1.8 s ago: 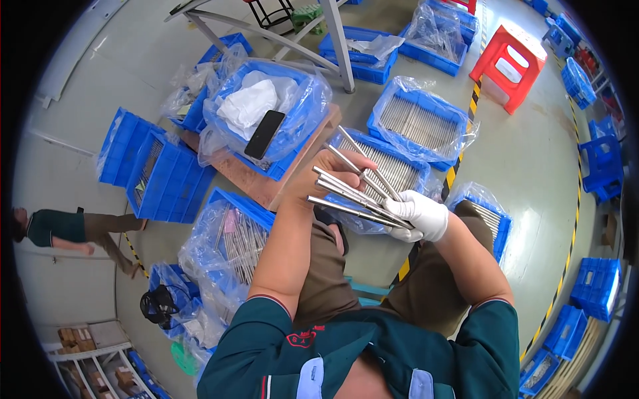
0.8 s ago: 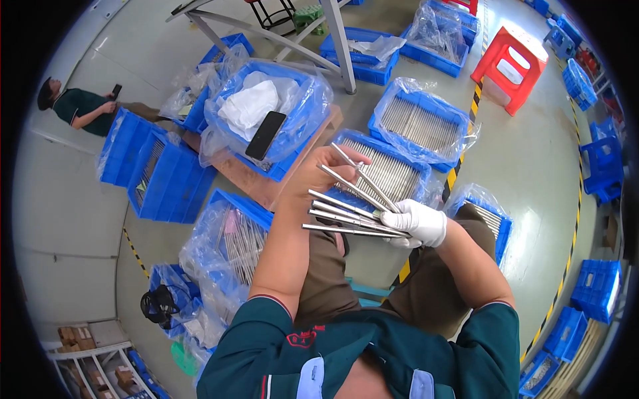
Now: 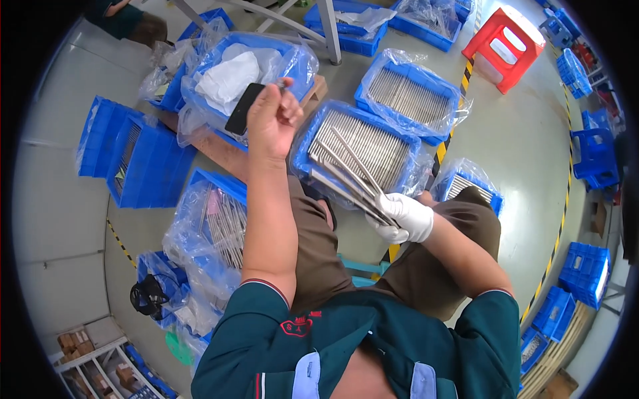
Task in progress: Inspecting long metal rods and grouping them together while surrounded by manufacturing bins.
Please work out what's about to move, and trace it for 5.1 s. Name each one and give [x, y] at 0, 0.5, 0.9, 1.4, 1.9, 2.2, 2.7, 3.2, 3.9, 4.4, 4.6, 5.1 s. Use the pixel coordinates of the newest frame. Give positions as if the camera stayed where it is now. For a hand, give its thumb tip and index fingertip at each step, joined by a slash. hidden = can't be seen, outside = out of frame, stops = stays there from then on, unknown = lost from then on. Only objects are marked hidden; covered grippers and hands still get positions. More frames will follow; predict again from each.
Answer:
small round metal ring gauge: [282, 88] [209, 187] hidden hidden hidden hidden [297, 132] [358, 123] [344, 108] [338, 99] [338, 98] [336, 117]
bunch of long metal rods: [354, 183] [393, 174] [403, 162] [395, 158] [393, 157] [395, 157] hidden hidden hidden hidden hidden hidden
bunch of long metal rods: hidden hidden hidden hidden hidden hidden hidden hidden [401, 91] [404, 90] [406, 89] [409, 76]
left hand: [269, 84]/[290, 82] [193, 201]/[235, 178] [270, 134]/[300, 137] [229, 123]/[246, 126] [294, 97]/[304, 116] [274, 92]/[286, 114] [278, 126]/[317, 136] [346, 116]/[369, 129] [333, 97]/[353, 118] [326, 88]/[347, 108] [325, 88]/[346, 107] [325, 110]/[346, 119]
right hand: [380, 195]/[377, 225] [382, 185]/[384, 191] [392, 172]/[399, 180] [389, 168]/[398, 166] [390, 164]/[390, 164] [397, 166]/[397, 166] [393, 167]/[394, 168] [407, 103]/[407, 101] [395, 103]/[400, 106] [405, 103]/[408, 105] [404, 101]/[406, 105] [412, 85]/[411, 97]

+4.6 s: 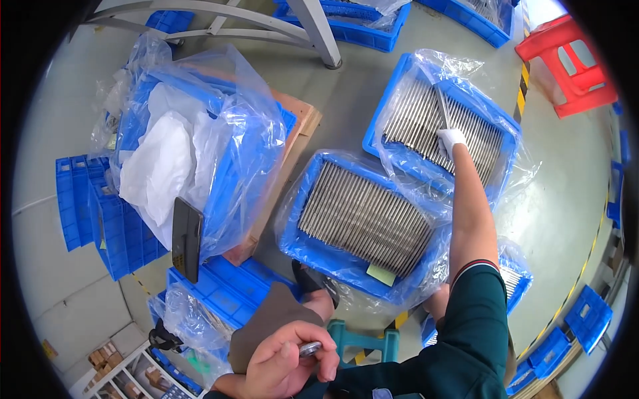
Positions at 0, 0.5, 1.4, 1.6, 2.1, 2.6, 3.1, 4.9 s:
small round metal ring gauge: [310, 349] [306, 391] outside outside outside outside outside outside
bunch of long metal rods: [442, 114] [460, 126] [375, 398] outside outside outside outside outside
left hand: [280, 342]/[327, 342] [287, 391]/[324, 385] outside outside outside outside/[270, 395] outside outside
right hand: [437, 128]/[441, 137] [461, 141]/[457, 160] outside/[400, 386] outside/[405, 386] outside/[389, 389] outside/[383, 393] outside outside

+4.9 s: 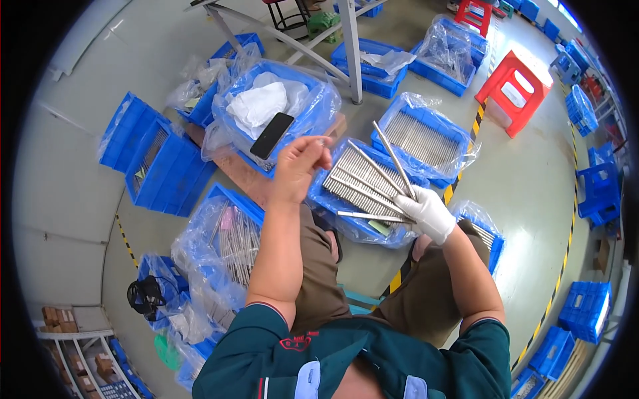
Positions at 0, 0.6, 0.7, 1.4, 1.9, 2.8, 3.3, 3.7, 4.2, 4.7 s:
small round metal ring gauge: [326, 147] [350, 165] [366, 177] [336, 149] [347, 165] [314, 133] hidden hidden hidden hidden
bunch of long metal rods: [377, 185] [370, 197] [368, 197] [364, 210] [363, 216] [370, 197] [428, 141] [419, 181] [361, 211] [364, 178]
left hand: [329, 147]/[338, 145] [347, 171]/[356, 161] [361, 187]/[370, 174] [329, 151]/[343, 148] [338, 169]/[354, 159] [303, 135]/[324, 131] [386, 162]/[407, 160] [383, 172]/[387, 186] [352, 157]/[350, 167] [306, 130]/[315, 136]
right hand: [395, 196]/[394, 203] [388, 205]/[388, 217] [386, 208]/[381, 213] [381, 221]/[388, 235] [382, 224]/[389, 237] [392, 208]/[388, 231] [394, 160]/[400, 153] [482, 138]/[467, 134] [384, 223]/[381, 250] [376, 203]/[378, 222]

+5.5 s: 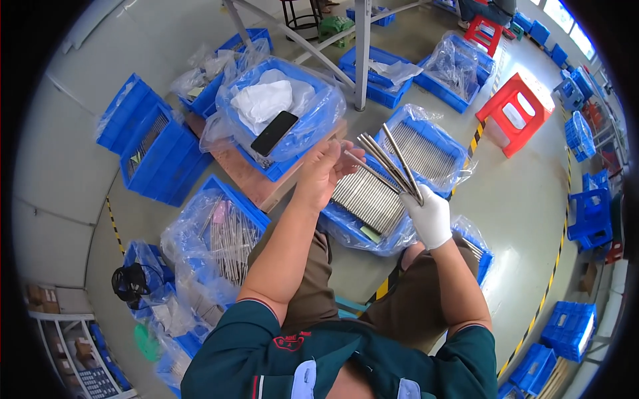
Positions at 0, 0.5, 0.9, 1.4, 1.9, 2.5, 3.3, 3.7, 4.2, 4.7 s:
small round metal ring gauge: [344, 151] [361, 163] [350, 156] [341, 149] [351, 162] [339, 150] [336, 148] [340, 153] [370, 180] [331, 144]
bunch of long metal rods: [389, 168] [389, 170] [393, 164] [382, 174] [380, 176] [379, 176] [376, 183] [374, 187] [369, 187] [360, 201]
left hand: [334, 143]/[351, 146] [358, 161]/[366, 161] [348, 152]/[354, 152] [336, 147]/[347, 146] [350, 165]/[358, 154] [336, 153]/[345, 151] [330, 146]/[343, 145] [332, 153]/[347, 148] [364, 185]/[378, 176] [322, 143]/[336, 140]
right hand: [403, 196]/[409, 195] [402, 196]/[410, 196] [407, 191]/[412, 192] [398, 202]/[396, 201] [393, 200]/[391, 203] [393, 200]/[390, 203] [394, 202]/[394, 206] [394, 199]/[391, 208] [389, 200]/[384, 215] [382, 212]/[380, 228]

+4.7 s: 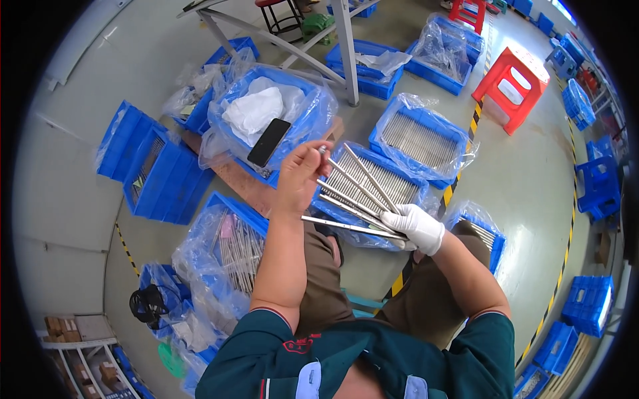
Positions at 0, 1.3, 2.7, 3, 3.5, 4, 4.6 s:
small round metal ring gauge: [323, 150] [340, 165] [310, 149] [304, 150] [299, 149] [305, 146] [321, 141]
bunch of long metal rods: [359, 203] [355, 218] [378, 204] [371, 189] [377, 192] [377, 184] hidden
left hand: [312, 151]/[328, 145] [339, 167]/[350, 162] [293, 143]/[319, 143] [285, 145]/[315, 146] [278, 145]/[311, 145] [288, 143]/[315, 144] [303, 134]/[329, 140]
right hand: [383, 213]/[384, 229] [379, 226]/[381, 242] [370, 215]/[365, 215] [366, 198]/[362, 197] [377, 204]/[381, 204] [378, 186]/[383, 185] [410, 146]/[417, 147]

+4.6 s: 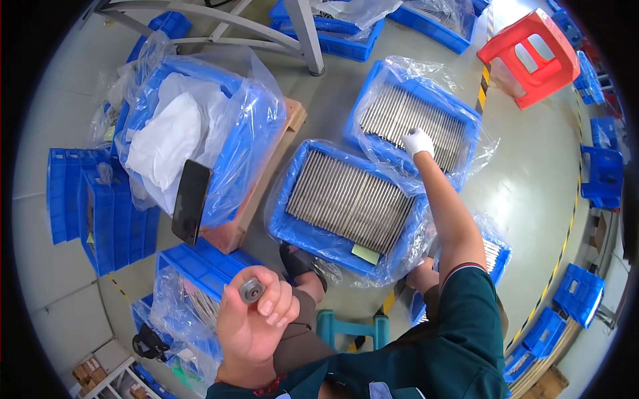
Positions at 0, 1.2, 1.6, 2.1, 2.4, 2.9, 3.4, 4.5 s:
small round metal ring gauge: [252, 290] [248, 239] [256, 266] [279, 304] [284, 296] [288, 309] [319, 334] [249, 330]
bunch of long metal rods: hidden [396, 108] [405, 109] [438, 126] [591, 306] [395, 291] [393, 301] [390, 306]
single long metal rod: hidden hidden [421, 117] [420, 137] stops
left hand: [215, 287]/[266, 277] [222, 234]/[263, 232] [228, 262]/[273, 259] [254, 302]/[291, 291] [261, 296]/[294, 285] [262, 315]/[298, 295] [315, 345]/[331, 320] [237, 339]/[253, 316]
right hand: [404, 135]/[411, 133] [399, 122]/[398, 124] [401, 116]/[406, 130] [440, 149]/[440, 164] [528, 334]/[507, 318] [407, 324]/[408, 312] [405, 329]/[417, 318] [401, 331]/[401, 327]

